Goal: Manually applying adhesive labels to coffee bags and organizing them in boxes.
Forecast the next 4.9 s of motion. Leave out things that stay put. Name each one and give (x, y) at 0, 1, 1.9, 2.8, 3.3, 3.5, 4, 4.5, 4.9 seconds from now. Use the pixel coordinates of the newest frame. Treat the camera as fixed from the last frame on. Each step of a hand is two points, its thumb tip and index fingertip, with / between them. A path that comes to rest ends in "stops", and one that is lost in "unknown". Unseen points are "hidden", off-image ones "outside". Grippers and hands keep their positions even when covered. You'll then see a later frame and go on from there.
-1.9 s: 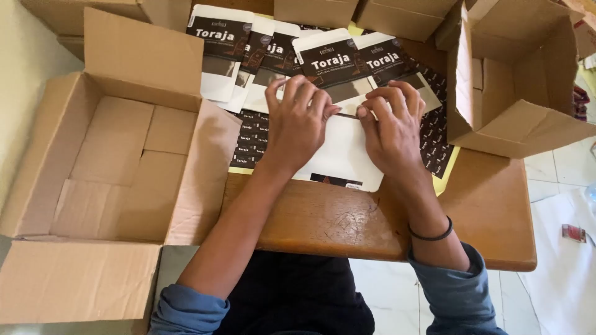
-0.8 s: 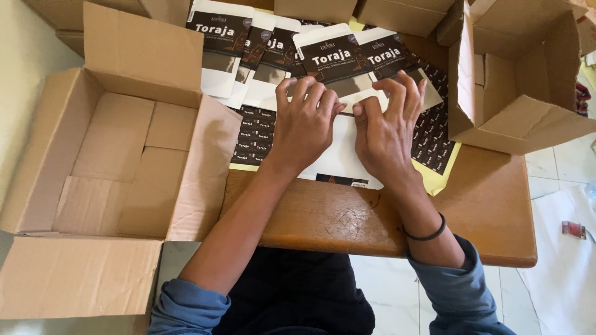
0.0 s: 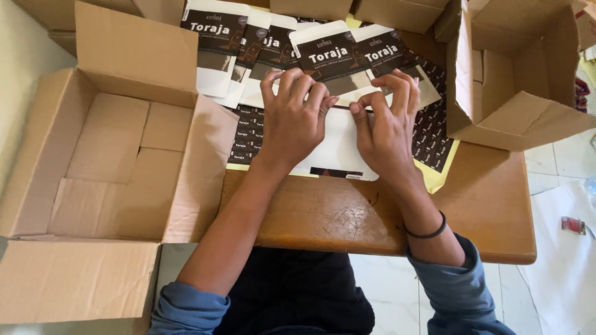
white coffee pouch with dark Toraja label: (319, 142) (319, 132) (312, 123) (291, 128) (288, 129) (288, 128) (292, 127) (295, 125) (300, 123)
left hand: (338, 96)/(322, 101) (324, 85)/(311, 94) (335, 85)/(323, 90) (349, 96)/(333, 98) (352, 100)/(336, 102) (347, 94)/(333, 95) (343, 91)/(328, 94) (341, 90)/(324, 94) (334, 87)/(319, 89)
right hand: (351, 101)/(362, 109) (370, 97)/(373, 101) (366, 98)/(364, 99) (341, 115)/(340, 118) (336, 121)/(332, 121) (342, 121)/(337, 120) (344, 118)/(337, 116) (345, 116)/(341, 116) (351, 113)/(348, 115)

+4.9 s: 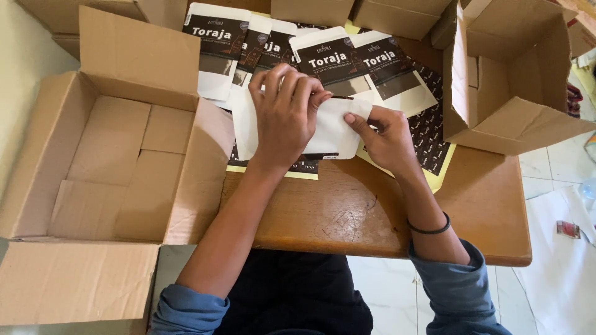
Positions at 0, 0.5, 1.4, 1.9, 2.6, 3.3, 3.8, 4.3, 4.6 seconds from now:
white coffee pouch with dark Toraja label: (300, 127) (309, 126) (339, 116) (333, 127) (335, 169) (336, 169) (332, 181) (335, 170) (332, 168)
left hand: (333, 92)/(319, 94) (329, 87)/(314, 93) (340, 115)/(327, 102) (327, 96)/(315, 89) (333, 125)/(331, 122) (335, 113)/(332, 120) (342, 117)/(340, 120) (336, 113)/(328, 121) (337, 114)/(326, 118)
right hand: (349, 117)/(347, 119) (359, 106)/(358, 121) (353, 106)/(358, 98) (364, 97)/(364, 100) (343, 136)/(339, 138) (345, 133)/(340, 133) (342, 135)/(338, 132) (343, 131)/(341, 132) (340, 129)/(340, 131)

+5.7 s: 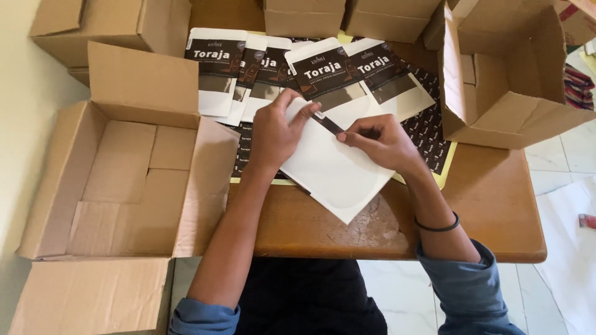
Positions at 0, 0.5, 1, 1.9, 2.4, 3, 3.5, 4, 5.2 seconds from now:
white coffee pouch with dark Toraja label: (328, 156) (321, 157) (322, 158) (323, 167) (322, 172) (333, 173) (332, 185) (331, 185) (325, 171)
left hand: (319, 102)/(302, 108) (305, 94)/(295, 106) (307, 95)/(297, 107) (318, 102)/(305, 112) (320, 104)/(309, 114) (321, 114)/(330, 118) (332, 123)/(338, 128) (331, 120)/(330, 130) (320, 107)/(308, 115)

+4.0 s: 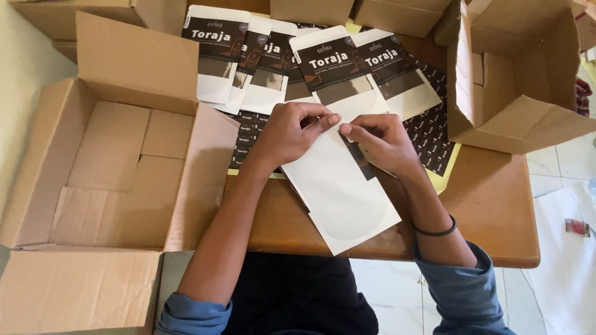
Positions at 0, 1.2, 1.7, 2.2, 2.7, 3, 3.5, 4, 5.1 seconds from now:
white coffee pouch with dark Toraja label: (333, 182) (328, 167) (325, 155) (334, 111) (345, 113) (343, 118) (338, 142) (339, 146) (336, 111)
left hand: (338, 115)/(336, 125) (328, 100)/(313, 108) (315, 86)/(305, 97) (293, 72)/(285, 61) (344, 127)/(328, 110) (344, 129)/(334, 112) (350, 130)/(338, 119) (349, 134)/(340, 123) (328, 105)/(321, 115)
right hand: (346, 128)/(345, 137) (344, 128)/(344, 143) (352, 127)/(351, 142) (372, 107)/(377, 132) (345, 123)/(353, 117) (341, 129)/(352, 125) (340, 124)/(351, 122) (356, 107)/(358, 122) (327, 137)/(336, 126)

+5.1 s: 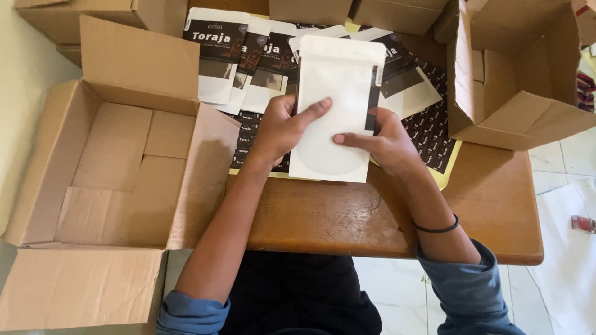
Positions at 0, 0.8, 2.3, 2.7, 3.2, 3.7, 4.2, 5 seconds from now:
white coffee pouch with dark Toraja label: (335, 110) (338, 89) (336, 98) (355, 67) (349, 57) (349, 70) (350, 73) (349, 82)
left hand: (327, 104)/(320, 114) (327, 97)/(318, 106) (343, 131)/(345, 126) (311, 75)/(329, 101) (343, 120)/(335, 106) (344, 126)/(333, 108) (322, 97)/(323, 118) (346, 109)/(334, 97)
right hand: (326, 136)/(336, 125) (339, 124)/(340, 117) (351, 121)/(352, 90) (386, 89)/(375, 83) (347, 115)/(355, 94) (343, 115)/(350, 104) (371, 93)/(361, 92) (346, 102)/(350, 98)

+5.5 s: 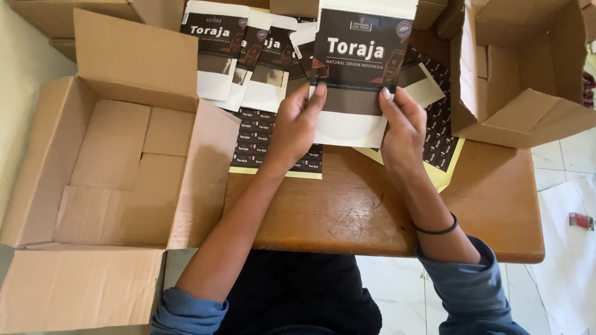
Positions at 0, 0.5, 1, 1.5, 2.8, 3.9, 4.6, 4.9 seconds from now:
white coffee pouch with dark Toraja label: (359, 73) (351, 95) (351, 102) (347, 124) (344, 154) (337, 137) (324, 125) (333, 116)
left hand: (322, 91)/(334, 96) (352, 99)/(337, 114) (341, 93)/(329, 115) (349, 118)/(338, 101) (352, 108)/(347, 110) (310, 80)/(319, 102) (291, 61)/(288, 65) (300, 62)/(288, 63)
right hand: (382, 89)/(370, 87) (351, 100)/(362, 96) (367, 96)/(368, 99) (351, 117)/(364, 91) (352, 103)/(360, 109) (383, 85)/(372, 99) (342, 149)/(334, 136) (355, 133)/(351, 121)

